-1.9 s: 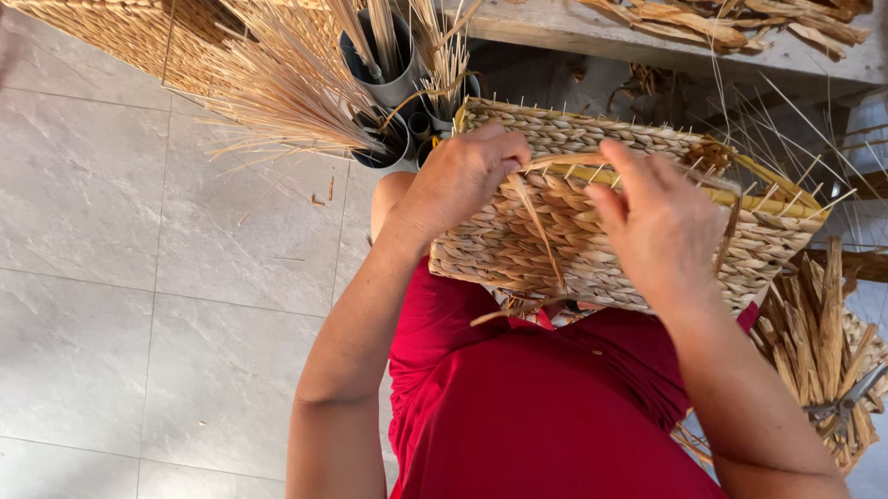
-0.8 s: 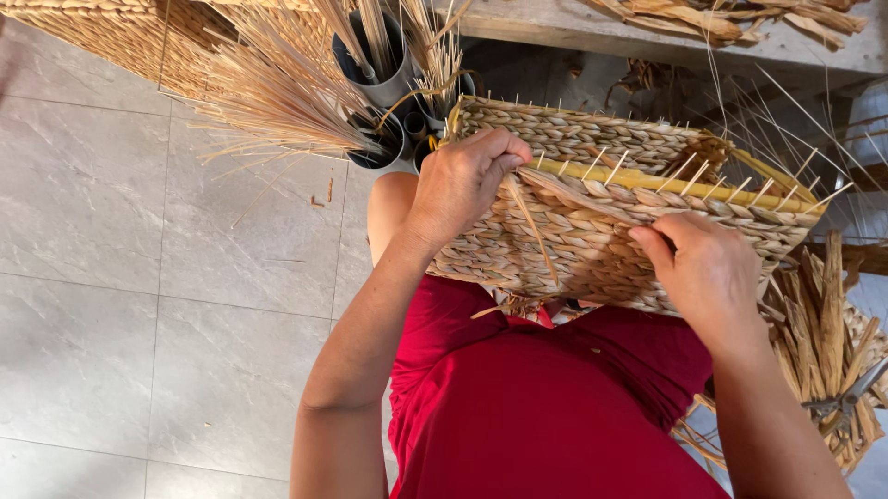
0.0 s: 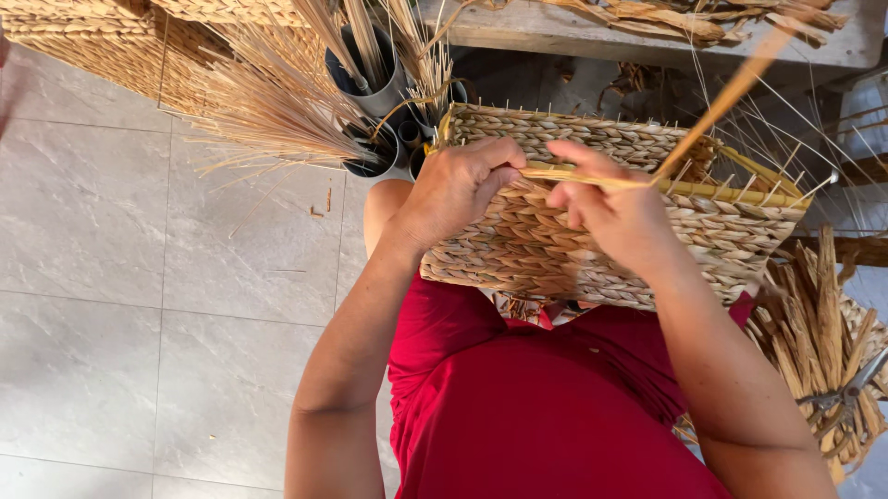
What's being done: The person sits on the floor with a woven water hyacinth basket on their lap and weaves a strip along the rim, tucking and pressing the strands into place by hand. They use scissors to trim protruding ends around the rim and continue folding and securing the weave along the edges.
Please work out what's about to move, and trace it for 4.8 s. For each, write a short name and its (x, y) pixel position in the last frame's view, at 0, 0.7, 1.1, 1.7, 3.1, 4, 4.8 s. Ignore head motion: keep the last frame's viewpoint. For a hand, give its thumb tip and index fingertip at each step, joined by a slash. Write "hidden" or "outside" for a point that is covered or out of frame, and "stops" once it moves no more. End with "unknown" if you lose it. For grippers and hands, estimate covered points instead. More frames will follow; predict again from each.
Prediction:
dried water hyacinth strip: (610, 180) (581, 173) (597, 199) (597, 218) (629, 124) (596, 212) (598, 183)
left hand: (516, 174)/(515, 163) (521, 174)/(526, 164) (512, 174)/(525, 160) (512, 184)/(518, 168) (530, 169)/(530, 156) (540, 171)/(542, 165) (552, 180)/(546, 172)
right hand: (561, 188)/(550, 153) (571, 187)/(580, 162) (627, 217)/(641, 207) (648, 247)/(670, 240) (545, 187)/(548, 179) (619, 229)/(636, 227) (615, 216)/(622, 204)

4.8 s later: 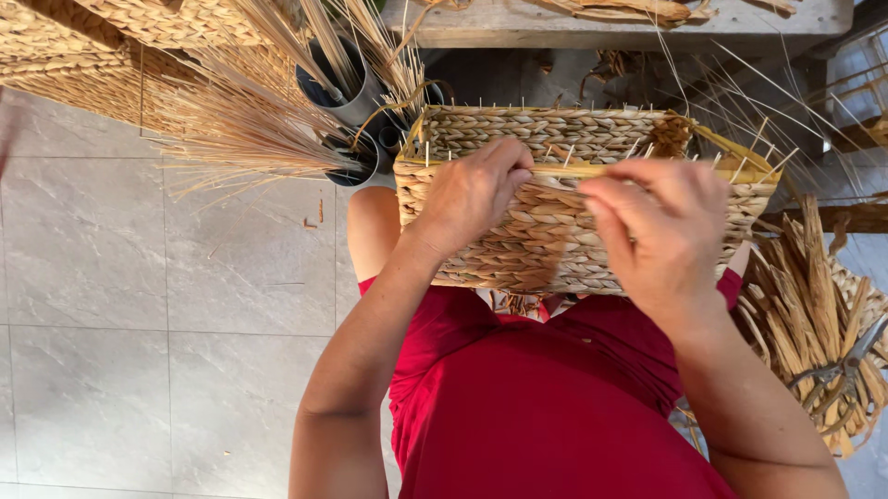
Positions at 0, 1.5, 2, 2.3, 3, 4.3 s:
dried water hyacinth strip: (572, 172) (587, 204) (591, 204) (609, 162) (574, 176) (621, 187)
left hand: (528, 173)/(521, 165) (536, 156)/(540, 157) (537, 166)/(535, 147) (552, 178)/(543, 169) (554, 166)/(555, 162) (565, 194)/(561, 175)
right hand: (590, 203)/(595, 191) (623, 219)/(639, 221) (608, 237)/(621, 223) (628, 204)/(630, 191) (569, 200)/(577, 181) (680, 186)/(684, 181)

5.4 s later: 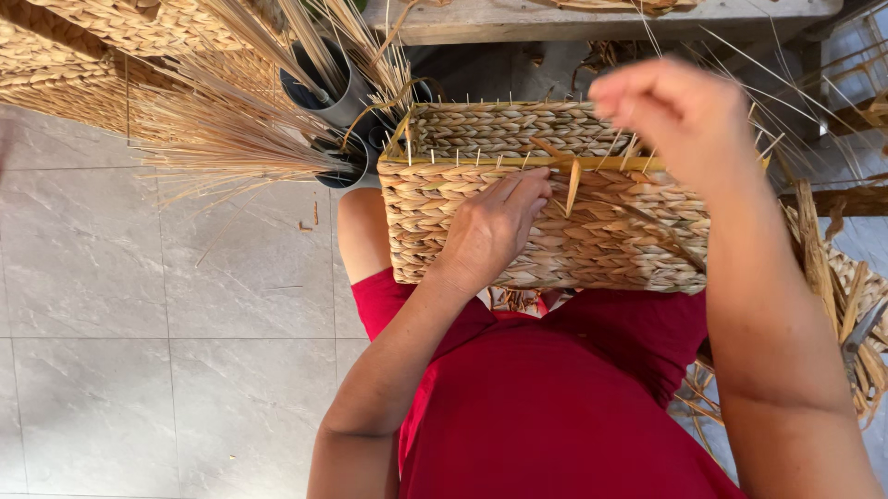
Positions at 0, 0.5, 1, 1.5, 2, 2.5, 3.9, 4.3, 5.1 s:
woven water hyacinth basket: (562, 198) (561, 198) (558, 197) (558, 198) (563, 198) (565, 199) (579, 195) (537, 205) (529, 204)
dried water hyacinth strip: (573, 183) (555, 186) (559, 174) (563, 163) hidden hidden hidden hidden hidden
left hand: (537, 201)/(539, 189) (534, 206)/(534, 194) (534, 215)/(526, 203) (524, 193)/(529, 139) (514, 169)/(511, 155) (504, 143)/(509, 100) (400, 227)/(396, 190) (368, 238)/(370, 208) (366, 237)/(365, 208)
right hand: (620, 100)/(601, 86) (542, 176)/(517, 177) (575, 141)/(571, 135) (567, 164)/(538, 152) (592, 179)/(574, 173) (596, 173)/(581, 170) (806, 140)/(796, 131) (740, 230)/(732, 205) (804, 366)/(855, 349)

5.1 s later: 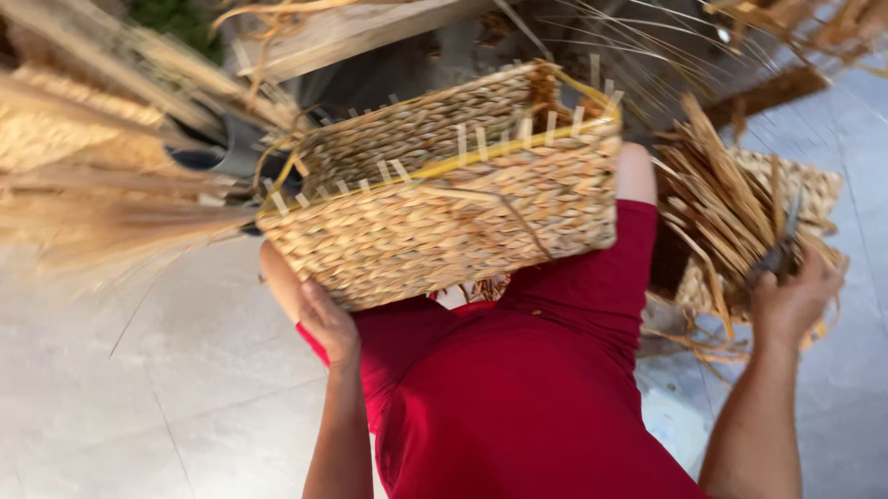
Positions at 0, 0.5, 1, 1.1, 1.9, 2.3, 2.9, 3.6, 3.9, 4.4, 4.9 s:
woven water hyacinth basket: (447, 191) (470, 178) (472, 175) (472, 174) (472, 171) (463, 172) stops
metal scissors: (785, 247) (677, 208) (507, 148) (502, 147) (501, 137) (471, 122) (441, 128) (427, 102) (391, 128) (380, 129) (408, 93)
left hand: (301, 269)/(296, 241) (348, 268)/(322, 247) (456, 220)/(440, 177) (456, 220)/(441, 176) (461, 218)/(455, 180) (427, 219)/(411, 182) (426, 216)/(416, 183) (391, 218)/(374, 188) (377, 217)/(356, 187) (382, 215)/(363, 185) (345, 221)/(322, 196)
right hand: (768, 266)/(808, 235) (780, 273)/(790, 224) (529, 209)/(511, 136) (523, 204)/(504, 133) (527, 172)/(507, 126) (491, 185)/(479, 111) (470, 180)/(444, 117) (456, 159)/(430, 95) (420, 177)/(392, 120) (415, 169)/(378, 124) (433, 151)/(410, 99)

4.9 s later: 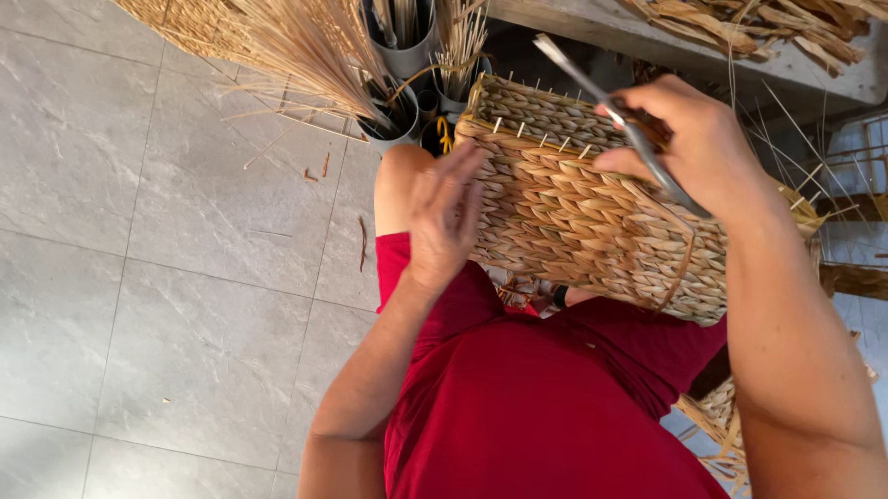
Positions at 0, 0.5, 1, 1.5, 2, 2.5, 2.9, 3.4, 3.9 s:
metal scissors: (615, 107) (566, 238) (533, 225) (527, 218) (578, 238) (566, 237) (588, 268) (633, 292) (632, 284)
left hand: (476, 181)/(479, 147) (487, 128)/(490, 112) (492, 155)/(460, 143) (485, 145)/(466, 135) (547, 165)/(554, 126) (554, 173)/(540, 160) (572, 162)/(568, 150) (558, 103)/(561, 87) (484, 121)/(480, 116)
right hand: (601, 169)/(610, 113) (559, 262)/(569, 200) (560, 248)/(538, 184) (551, 237)/(530, 175) (597, 258)/(587, 194) (594, 256)/(580, 198) (593, 286)/(587, 232) (615, 313)/(631, 265) (610, 305)/(630, 257)

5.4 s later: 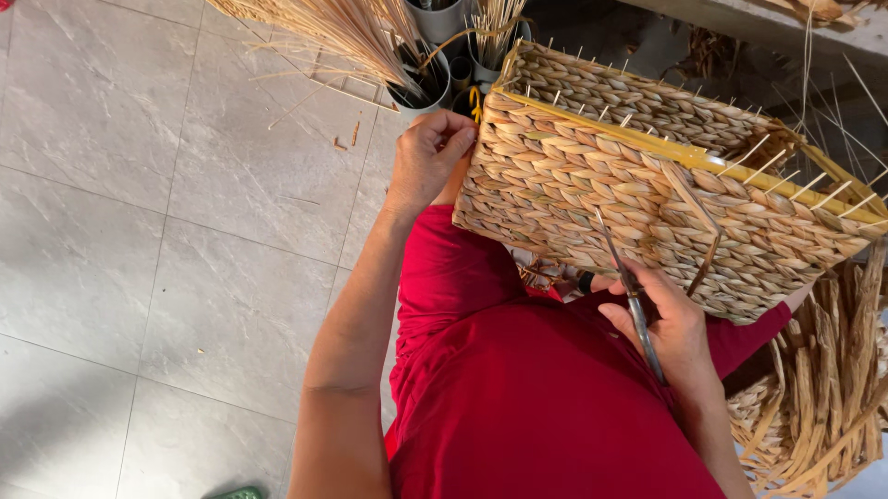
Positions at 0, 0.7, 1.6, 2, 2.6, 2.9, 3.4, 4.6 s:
woven water hyacinth basket: (666, 180) (663, 181) (658, 182) (648, 185) (620, 189) (624, 185) (642, 193) (609, 190)
metal scissors: (626, 277) (562, 215) (585, 281) (858, 413) (848, 440) (819, 420) outside outside
left hand: (471, 129)/(471, 128) (477, 179)/(476, 174) (415, 173)/(407, 146) (458, 198)/(432, 154) (425, 195)/(403, 148) (422, 198)/(396, 144) (434, 181)/(431, 148) (645, 174)/(665, 153)
right hand: (600, 309)/(618, 256) (572, 249)/(559, 195) (587, 306)/(594, 253) (817, 379)/(846, 381) (801, 439)/(861, 434) (772, 418)/(835, 420) (805, 367)/(816, 356) (682, 184)/(661, 172)

